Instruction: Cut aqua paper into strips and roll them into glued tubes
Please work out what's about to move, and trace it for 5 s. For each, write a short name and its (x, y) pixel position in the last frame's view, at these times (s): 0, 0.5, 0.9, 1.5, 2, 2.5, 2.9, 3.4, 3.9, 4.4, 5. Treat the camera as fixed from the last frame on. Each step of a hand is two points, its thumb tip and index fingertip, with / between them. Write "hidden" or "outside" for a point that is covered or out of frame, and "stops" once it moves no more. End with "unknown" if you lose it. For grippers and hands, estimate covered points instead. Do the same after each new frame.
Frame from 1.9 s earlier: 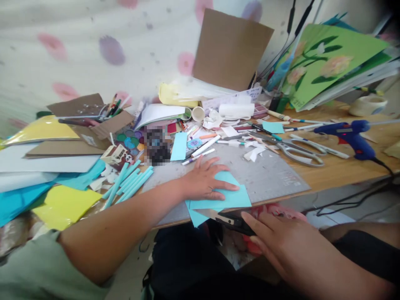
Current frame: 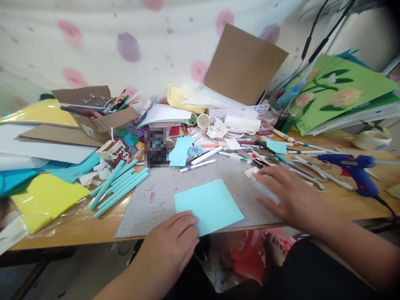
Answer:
aqua paper piece: (208, 207) (206, 216) (206, 205) (209, 203) (207, 201) (205, 200) (206, 200) (214, 198) (254, 185) (262, 186) (262, 186)
aqua paper piece: hidden (207, 210) (207, 210) (207, 210) (207, 210) (207, 210) (204, 218) (204, 224) (203, 216) (185, 209) (188, 206)
left hand: (193, 237)/(201, 236) (182, 224)/(191, 218) (207, 240)/(207, 210) (207, 239)/(205, 206) (205, 236)/(204, 205) (208, 242)/(205, 206) (185, 227)/(192, 209) (181, 241)/(182, 226) (176, 235)/(183, 238) (174, 213)/(179, 205) (185, 238)/(193, 215)
right hand: (257, 198)/(251, 179) (224, 204)/(218, 206) (224, 198)/(211, 196) (222, 197)/(214, 199) (224, 195)/(215, 195) (212, 224)/(207, 213) (237, 230)/(229, 211) (237, 231)/(234, 217) (270, 219)/(258, 200) (209, 233)/(197, 208) (217, 215)/(199, 206)

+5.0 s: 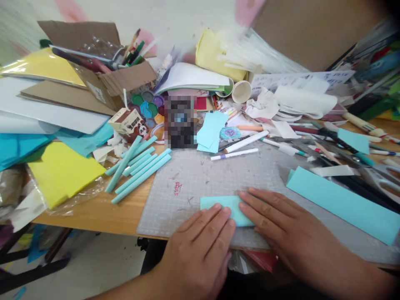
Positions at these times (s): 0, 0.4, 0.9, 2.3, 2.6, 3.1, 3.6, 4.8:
black utility knife: (353, 185) (353, 185) (353, 185) (353, 185) (359, 177) (383, 224) (329, 278) (225, 277)
aqua paper piece: (228, 210) (228, 209) (227, 208) (228, 202) (229, 201) (230, 203) (234, 210) (228, 214)
left hand: (224, 250)/(236, 224) (222, 245)/(234, 222) (222, 243)/(235, 221) (186, 235)/(203, 217) (226, 230)/(239, 204) (246, 220)/(251, 204) (253, 224)/(270, 226) (255, 227)/(274, 214)
right hand: (266, 227)/(239, 209) (263, 228)/(238, 208) (255, 227)/(237, 204) (323, 229)/(298, 209) (354, 182)/(350, 170) outside/(387, 216) outside/(336, 271) outside/(233, 275)

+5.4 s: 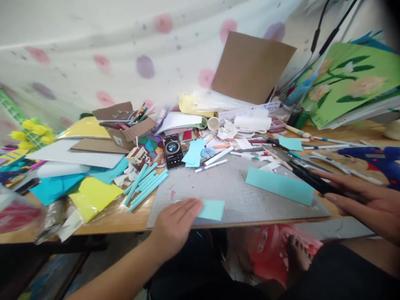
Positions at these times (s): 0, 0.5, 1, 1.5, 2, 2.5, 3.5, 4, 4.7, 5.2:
black utility knife: (317, 182) (334, 180) (343, 217) (297, 229) (298, 239) (265, 238) (233, 243) (257, 202) (284, 155) (284, 155)
aqua paper piece: (279, 185) (279, 185) (244, 194) (229, 201) (240, 204) (235, 205) (226, 213) (232, 208) (224, 187) (207, 172)
aqua paper piece: (203, 209) (149, 178) stops
left hand: (187, 213)/(200, 205) (239, 185)/(243, 170) (224, 186)/(227, 185) (210, 196)/(216, 189) (237, 208)/(254, 207) (238, 206)/(254, 208) (240, 212)/(254, 209) (227, 233)/(232, 206) (206, 190)/(202, 195) (152, 182)/(152, 181)
right hand: (324, 191)/(310, 173) (339, 189)/(329, 171) (361, 230)/(333, 204) (323, 240)/(292, 216) (327, 254)/(294, 227) (292, 258)/(265, 231) (252, 266)/(233, 238) unknown

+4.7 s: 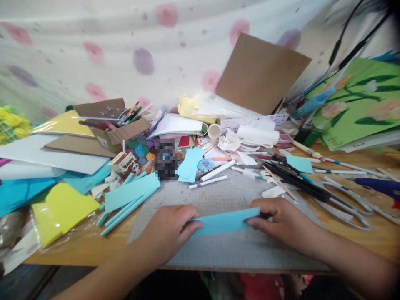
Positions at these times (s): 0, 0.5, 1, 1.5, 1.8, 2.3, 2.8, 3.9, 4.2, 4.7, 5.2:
aqua paper piece: (225, 222) (207, 197) (261, 209) (265, 218) (247, 216) (244, 210) (245, 212) stops
aqua paper strip: hidden (152, 198) (141, 187) stops
left hand: (201, 219)/(195, 224) (135, 200)/(135, 197) (79, 196)/(79, 190) (231, 224)/(231, 197) (230, 209)/(238, 205) (230, 225)/(224, 216) (232, 235)/(230, 223) (231, 223)/(238, 224) (230, 219)/(235, 226) (223, 231)/(236, 229) (222, 223)/(239, 226)
right hand: (246, 219)/(254, 231) (222, 194)/(235, 207) (276, 206)/(287, 215) (288, 211)/(289, 216) (270, 216)/(263, 194) (268, 218)/(260, 215) (271, 213)/(265, 217) (264, 217)/(259, 219) (263, 217)/(255, 220) (263, 214)/(252, 216) (263, 211)/(251, 211)

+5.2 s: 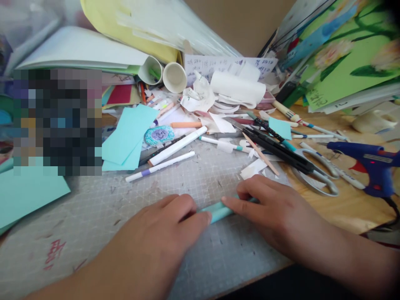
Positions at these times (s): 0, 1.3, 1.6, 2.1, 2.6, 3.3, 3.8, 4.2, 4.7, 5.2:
blue hot glue gun: (371, 161) (371, 161) (371, 161) (362, 154) (355, 183) (249, 220) (251, 220) (248, 218) (256, 223) (265, 224)
aqua paper piece: (216, 212) (216, 213) (216, 213) hidden hidden (220, 240) (220, 242) (220, 239) stops
left hand: (183, 234)/(209, 228) (173, 244)/(203, 225) unknown
right hand: (243, 205)/(226, 204) (244, 214)/(226, 209) (246, 224)/(227, 212) (380, 150)/(383, 143) (326, 206)/(317, 183) (231, 235)/(242, 237) (233, 231)/(253, 239) (234, 232)/(250, 239) (235, 234)/(254, 241) (246, 234)/(263, 243)

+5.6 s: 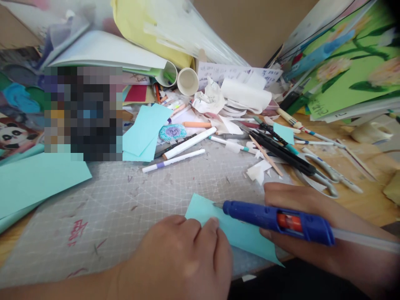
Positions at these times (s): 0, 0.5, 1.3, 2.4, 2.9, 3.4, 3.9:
blue hot glue gun: (280, 221) (289, 226) (303, 234) hidden hidden hidden (367, 261)
left hand: (208, 243)/(221, 234) (209, 238)/(221, 233) (211, 242)/(221, 234) (207, 247)/(221, 233) (207, 242)/(220, 233) (207, 245)/(223, 233) (207, 257)/(224, 235)
right hand: (261, 229)/(278, 237) (271, 236)/(292, 243) (289, 249)/(296, 252) unknown

